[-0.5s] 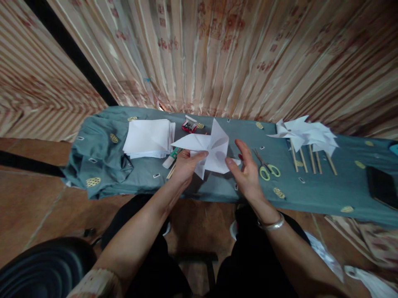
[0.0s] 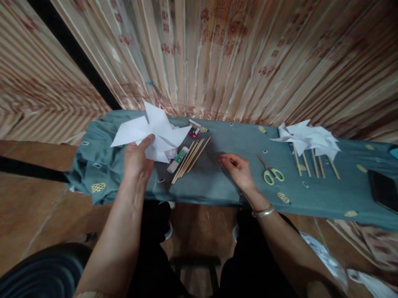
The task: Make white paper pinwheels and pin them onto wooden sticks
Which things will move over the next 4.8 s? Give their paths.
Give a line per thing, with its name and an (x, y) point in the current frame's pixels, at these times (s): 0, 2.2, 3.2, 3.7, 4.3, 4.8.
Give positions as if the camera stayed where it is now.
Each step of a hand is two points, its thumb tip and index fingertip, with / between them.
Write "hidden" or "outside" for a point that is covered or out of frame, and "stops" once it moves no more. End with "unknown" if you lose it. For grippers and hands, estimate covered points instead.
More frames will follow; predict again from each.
left hand: (158, 136)/(150, 132) (149, 132)/(145, 128) (151, 133)/(146, 127) stops
right hand: (221, 158)/(218, 157) (191, 134)/(193, 134) stops

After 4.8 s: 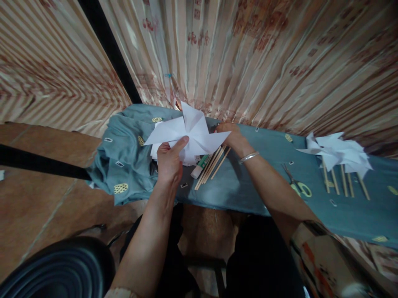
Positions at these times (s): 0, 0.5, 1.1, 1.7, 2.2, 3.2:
white paper pinwheel: (188, 135) (187, 135) (232, 151) (254, 155) (258, 157) (284, 166)
small metal thumbtack: hidden hidden (259, 174) (283, 168) (280, 167) (292, 176)
left hand: (190, 137)/(183, 130) (191, 136)/(184, 133) (234, 153)/(228, 150) (256, 157)/(251, 156) (261, 160)/(256, 156) (285, 173)/(281, 171)
right hand: (215, 133)/(216, 135) (219, 132)/(217, 134) (260, 171)/(258, 172) (287, 168)/(285, 166) (281, 168)/(281, 165) (292, 180)/(291, 180)

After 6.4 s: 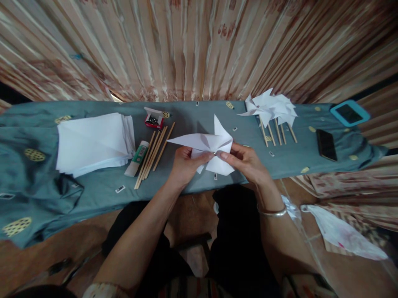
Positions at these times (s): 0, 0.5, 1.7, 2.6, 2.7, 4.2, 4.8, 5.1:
small metal thumbtack: (216, 153) (215, 154) (214, 154) (209, 151) (208, 150) (209, 151) stops
right hand: (219, 155)/(216, 150) (215, 159)/(217, 153) (214, 157)/(216, 152) (210, 154)/(214, 146) (211, 153)/(222, 136) (212, 154)/(211, 154) stops

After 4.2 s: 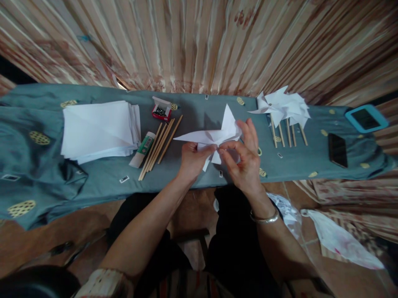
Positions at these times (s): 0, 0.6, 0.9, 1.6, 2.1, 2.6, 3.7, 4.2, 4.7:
white paper pinwheel: (216, 140) (217, 142) (217, 144) stops
right hand: (221, 150)/(220, 150) (221, 151)/(221, 151) (221, 151)/(221, 152) (220, 151)/(221, 152) (220, 151)/(221, 152) (218, 151)/(226, 138) (219, 153)/(225, 140) stops

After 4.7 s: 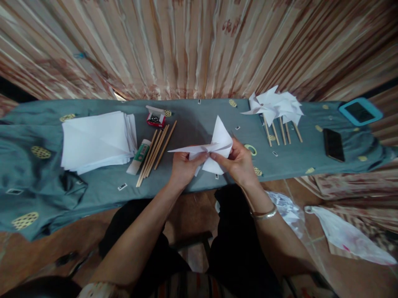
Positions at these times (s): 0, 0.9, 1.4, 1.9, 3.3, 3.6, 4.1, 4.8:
white paper pinwheel: (210, 150) (208, 149) (206, 148) (206, 149) (211, 163) (219, 161) (220, 164) (199, 194)
wooden stick: (165, 145) (165, 145) (165, 145) (165, 145) (171, 145) (185, 140) (195, 125) (183, 132)
left hand: (210, 153)/(206, 153) (206, 153)/(203, 153) (207, 152)/(201, 155) (208, 155)/(201, 153) (173, 140)/(179, 130) (195, 135)/(194, 131) (213, 113)/(204, 110) (196, 118)/(193, 118)
right hand: (210, 154)/(215, 144) (206, 154)/(210, 146) (206, 153)/(209, 144) (205, 152)/(208, 145) (217, 165)/(219, 148) (221, 162)/(224, 145) (221, 160)/(221, 132) unknown

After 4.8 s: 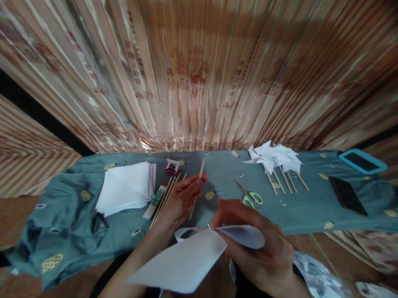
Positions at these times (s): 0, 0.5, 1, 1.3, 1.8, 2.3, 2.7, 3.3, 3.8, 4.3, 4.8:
white paper pinwheel: (208, 247) (240, 206) (242, 205) (240, 216) (240, 216) (240, 218) (240, 218) (220, 183) (209, 187) stops
wooden stick: (197, 189) (215, 192) (219, 197) (225, 200) (229, 199) (229, 199) (230, 199) (207, 212) (193, 220) stops
small metal thumbtack: hidden hidden hidden hidden hidden hidden hidden (220, 183) (209, 187) stops
left hand: (206, 181)/(204, 177) (225, 191)/(225, 186) (225, 197)/(225, 196) (229, 208)/(228, 208) (230, 204)/(224, 210) (225, 203)/(223, 209) (226, 197)/(225, 205) (218, 198)/(216, 197) (210, 201)/(206, 203) (210, 203)/(207, 202) (201, 194)/(202, 200)
right hand: (216, 234)/(221, 201) (240, 202)/(242, 181) (242, 200)/(252, 176) (243, 208)/(261, 181) (242, 208)/(263, 180) (244, 209)/(265, 182) (244, 209)/(261, 182) (222, 184)/(223, 177) (210, 188)/(212, 184) (209, 190)/(211, 185) (209, 191)/(211, 187)

